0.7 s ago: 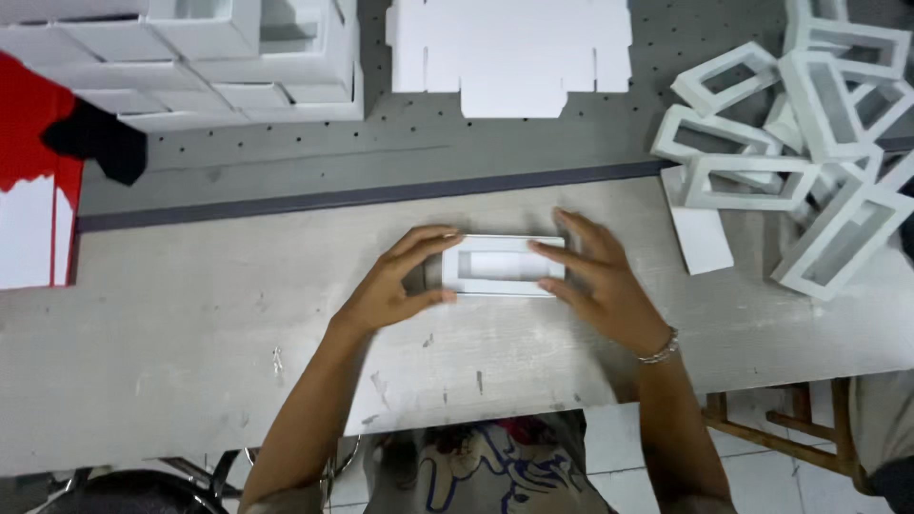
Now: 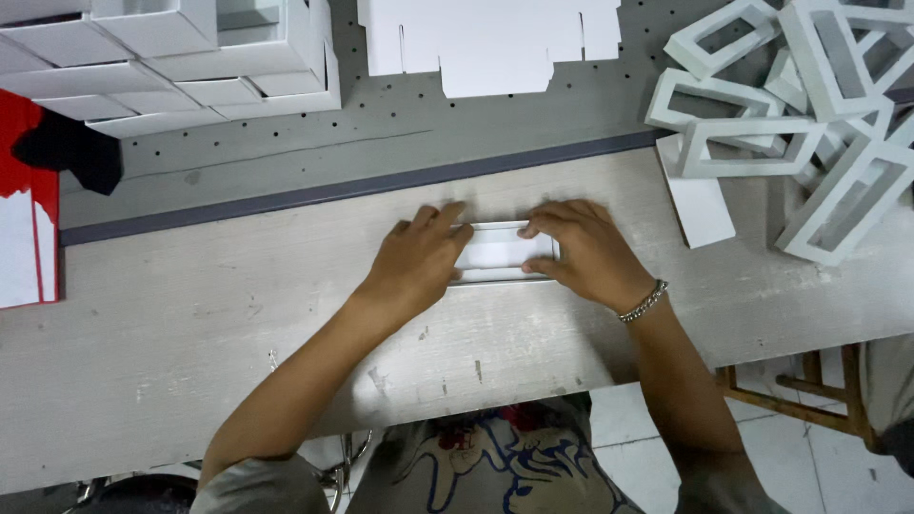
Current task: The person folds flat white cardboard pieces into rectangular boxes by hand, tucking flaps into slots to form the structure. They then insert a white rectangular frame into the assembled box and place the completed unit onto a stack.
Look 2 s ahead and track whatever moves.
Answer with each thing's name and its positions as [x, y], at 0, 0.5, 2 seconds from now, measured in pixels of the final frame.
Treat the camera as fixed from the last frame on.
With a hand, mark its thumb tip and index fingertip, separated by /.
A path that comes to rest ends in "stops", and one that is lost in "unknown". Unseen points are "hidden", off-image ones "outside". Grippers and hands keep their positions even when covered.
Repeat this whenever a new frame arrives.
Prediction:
white cardboard box: [503, 254] [507, 252] outside
white rectangular frame insert: [503, 253] [508, 252] outside
left hand: [452, 276]/[468, 237] [502, 313]/[521, 253] [331, 96]/[358, 80]
right hand: [527, 268]/[527, 242] [555, 238]/[554, 222] [561, 207]/[558, 204]

